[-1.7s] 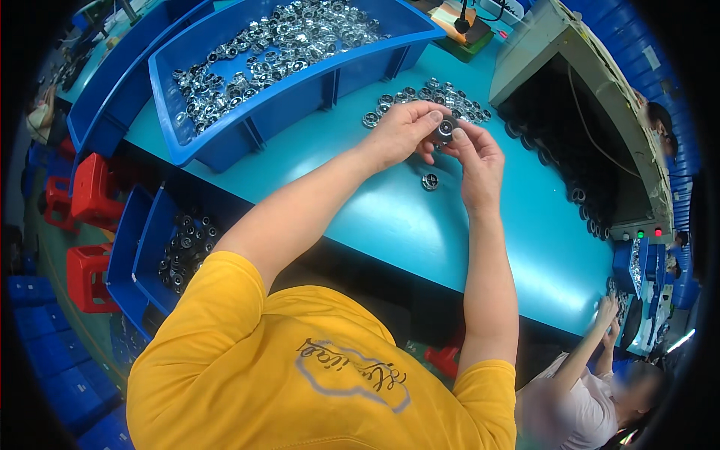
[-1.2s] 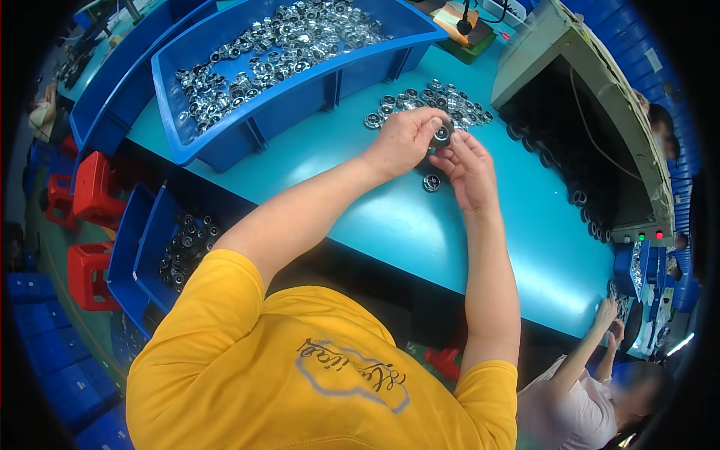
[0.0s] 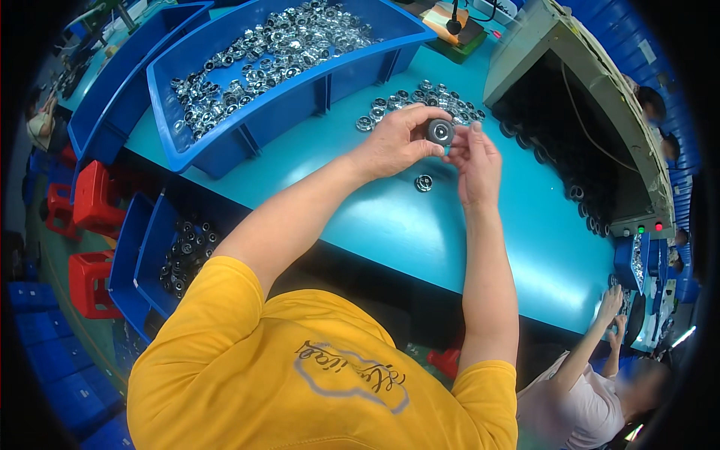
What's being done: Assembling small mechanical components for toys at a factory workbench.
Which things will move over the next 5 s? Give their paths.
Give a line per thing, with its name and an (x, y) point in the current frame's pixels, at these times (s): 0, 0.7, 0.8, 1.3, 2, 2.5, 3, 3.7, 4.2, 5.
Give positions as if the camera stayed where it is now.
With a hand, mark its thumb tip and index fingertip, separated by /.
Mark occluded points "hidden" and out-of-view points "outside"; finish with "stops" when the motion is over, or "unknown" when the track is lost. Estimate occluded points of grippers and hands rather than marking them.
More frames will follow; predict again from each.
black toy wheel with chrome hub: (440, 132) (442, 134) (440, 132) (441, 130) (437, 136) (440, 135) (404, 128) hidden hidden hidden
black rubber toy tire: (507, 129) (507, 129) (507, 129) (507, 129) (507, 129) (507, 129) (507, 129) (507, 129) (501, 121) (431, 122)
left hand: (444, 155)/(452, 124) (436, 154)/(448, 122) (433, 151)/(446, 120) (440, 143)/(455, 119) (434, 126)/(450, 124) (443, 156)/(453, 125) (413, 155)/(408, 116) (298, 231)/(302, 212) (457, 165)/(464, 153) (416, 100)/(447, 109)
right hand: (470, 124)/(456, 131) (458, 130)/(449, 132) (457, 130)/(448, 133) (456, 129)/(448, 133) (452, 128)/(441, 147) (457, 127)/(442, 146) (501, 131)/(495, 136) (511, 145)/(518, 137) (494, 136)/(501, 129) (467, 151)/(477, 141)

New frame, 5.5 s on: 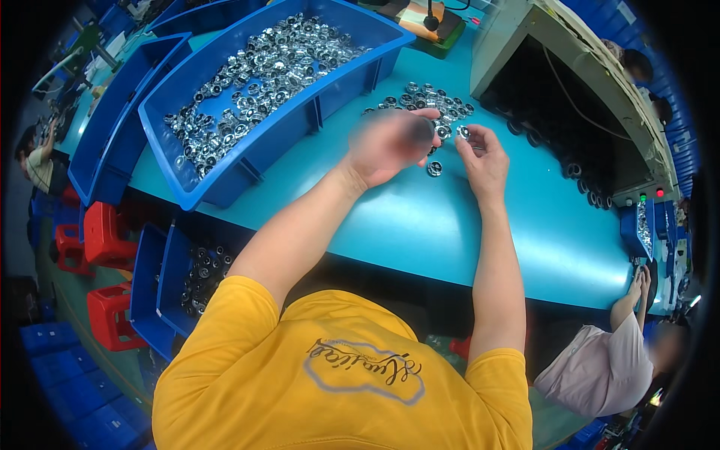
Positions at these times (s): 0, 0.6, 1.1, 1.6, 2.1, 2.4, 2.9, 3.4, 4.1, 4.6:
black rubber toy tire: (421, 132) (420, 129) (421, 130) (421, 131) (421, 131) (419, 130) (420, 130) (417, 119) (437, 134) (440, 140)
chrome wheel hub: (464, 132) (460, 132) (465, 130) (459, 132) (456, 134) (453, 135) (449, 137) (453, 135) hidden hidden
left hand: (404, 110)/(435, 115) (403, 111)/(430, 115) (435, 147)/(425, 116) (435, 151)/(425, 117) (433, 150)/(417, 109) (432, 148)/(418, 106) (432, 144)/(420, 105) (408, 112)/(419, 119) (428, 131)/(430, 134) (436, 140)/(436, 145)
right hand: (458, 141)/(467, 130) (454, 140)/(459, 124) (460, 136)/(467, 124) (454, 137)/(460, 126) (451, 139)/(456, 126) (448, 139)/(454, 127) (444, 144)/(449, 129) (452, 139)/(451, 127) (432, 147)/(434, 147) (441, 149)/(441, 152)

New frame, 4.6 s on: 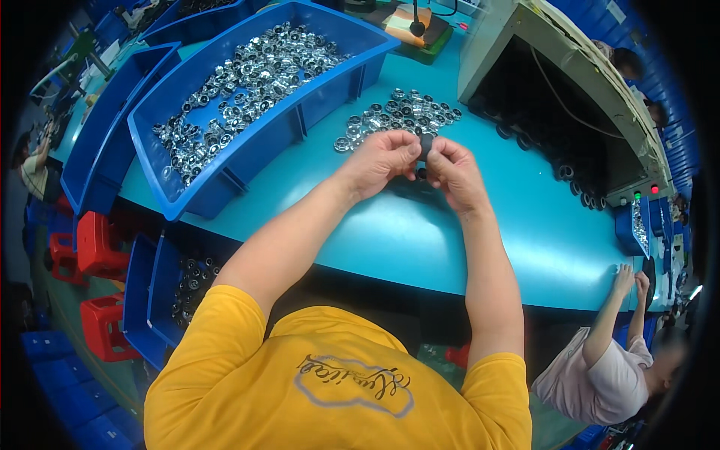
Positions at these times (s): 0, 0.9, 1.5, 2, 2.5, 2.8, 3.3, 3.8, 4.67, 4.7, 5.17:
black rubber toy tire: (425, 145) (424, 145) (420, 145) (430, 143) (415, 133) (417, 139) (418, 145) (410, 143) stops
chrome wheel hub: hidden hidden hidden hidden (457, 144) (445, 145) (426, 147) (427, 144) hidden hidden hidden
left hand: (420, 145)/(422, 151) (421, 152)/(418, 154) (411, 138)/(419, 149) (426, 153)/(425, 156) (406, 129)/(411, 138) (408, 133)/(417, 124) (413, 140)/(423, 131) (417, 144)/(423, 135) (414, 141)/(421, 134) (413, 142)/(419, 134) (408, 137)/(421, 136)
right hand: (426, 154)/(427, 157) (430, 151)/(427, 154) (415, 159)/(424, 159) (437, 146)/(434, 154) (448, 140)/(447, 123) (432, 152)/(439, 130) (419, 161)/(431, 140) (413, 161)/(420, 134) (412, 158)/(411, 143) (411, 160)/(410, 144) (417, 154)/(413, 134)

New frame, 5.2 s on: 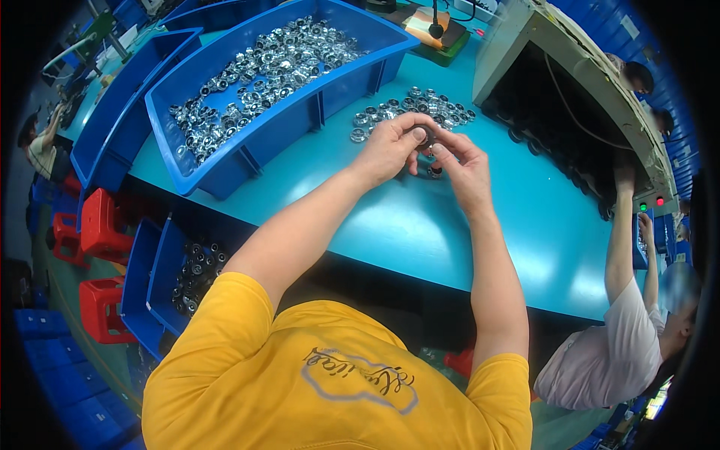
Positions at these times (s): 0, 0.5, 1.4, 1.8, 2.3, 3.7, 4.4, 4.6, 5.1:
black rubber toy tire: (424, 136) (415, 132) (428, 142) (433, 147) (438, 148) (434, 144) (344, 139) (311, 162) (310, 160)
chrome wheel hub: hidden hidden (430, 142) (435, 147) (440, 148) (435, 143) (345, 137) (313, 160) (310, 158)
left hand: (425, 131)/(437, 131) (422, 132)/(429, 125) (434, 157)/(436, 125) (436, 162)/(440, 132) (440, 166)/(451, 136) (434, 165)/(445, 135) (351, 155)/(344, 126) (319, 175)/(312, 144) (422, 154)/(432, 136)
right hand: (432, 148)/(430, 129) (429, 152)/(427, 133) (437, 144)/(433, 136) (437, 146)/(437, 140) (444, 147)/(442, 141) (448, 139)/(440, 139) (488, 132)/(486, 137) (492, 133)/(488, 138) (499, 122)/(505, 114)

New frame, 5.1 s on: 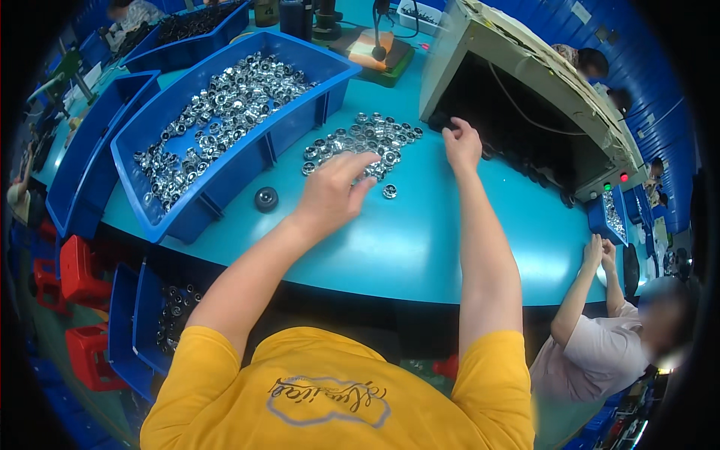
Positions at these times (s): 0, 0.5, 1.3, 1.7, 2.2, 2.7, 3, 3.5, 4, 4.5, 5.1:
black rubber toy tire: (449, 124) (399, 139) (369, 159) (369, 159) (370, 158) (366, 161) (357, 155) (357, 156) (361, 158) (370, 165) (359, 166)
chrome wheel hub: (389, 191) (389, 191) hidden hidden hidden hidden hidden (388, 174) (386, 165) (381, 167) (374, 167)
left hand: (368, 181)/(375, 162) (367, 164)/(369, 149) (361, 158)/(369, 166) (362, 160)/(367, 166) (368, 167)/(367, 164) (369, 172)/(368, 147) (340, 146)/(370, 150) (340, 145)/(373, 153) (343, 149)/(374, 153) (365, 168)/(378, 155) (368, 170)/(377, 160)
right hand: (446, 134)/(453, 126) (406, 139)/(404, 138) (377, 165)/(375, 157) (377, 166)/(374, 156) (377, 166)/(374, 157) (378, 166)/(377, 161) (386, 193)/(393, 178) (389, 181)/(391, 169) (382, 176)/(387, 153) (372, 180)/(383, 160) (365, 184)/(372, 167)

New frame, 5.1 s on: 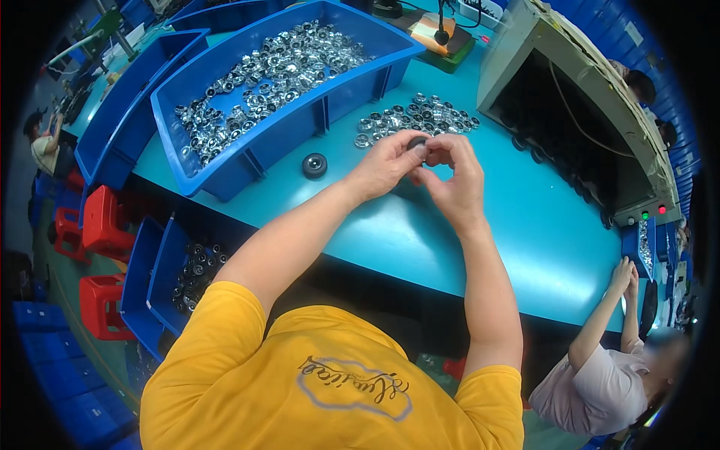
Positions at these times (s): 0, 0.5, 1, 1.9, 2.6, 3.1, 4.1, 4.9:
left hand: (427, 150)/(435, 142) (416, 136)/(436, 137) (413, 138)/(432, 137) (415, 147)/(423, 139) (421, 141)/(431, 134) (421, 148)/(427, 140) (421, 142)/(425, 138) (417, 139)/(424, 138)
right hand: (421, 165)/(432, 148) (423, 161)/(434, 142) (429, 158)/(440, 143) (417, 165)/(420, 145) (424, 155)/(425, 147) (421, 156)/(421, 148) (417, 157)/(418, 149) (412, 161)/(416, 154)

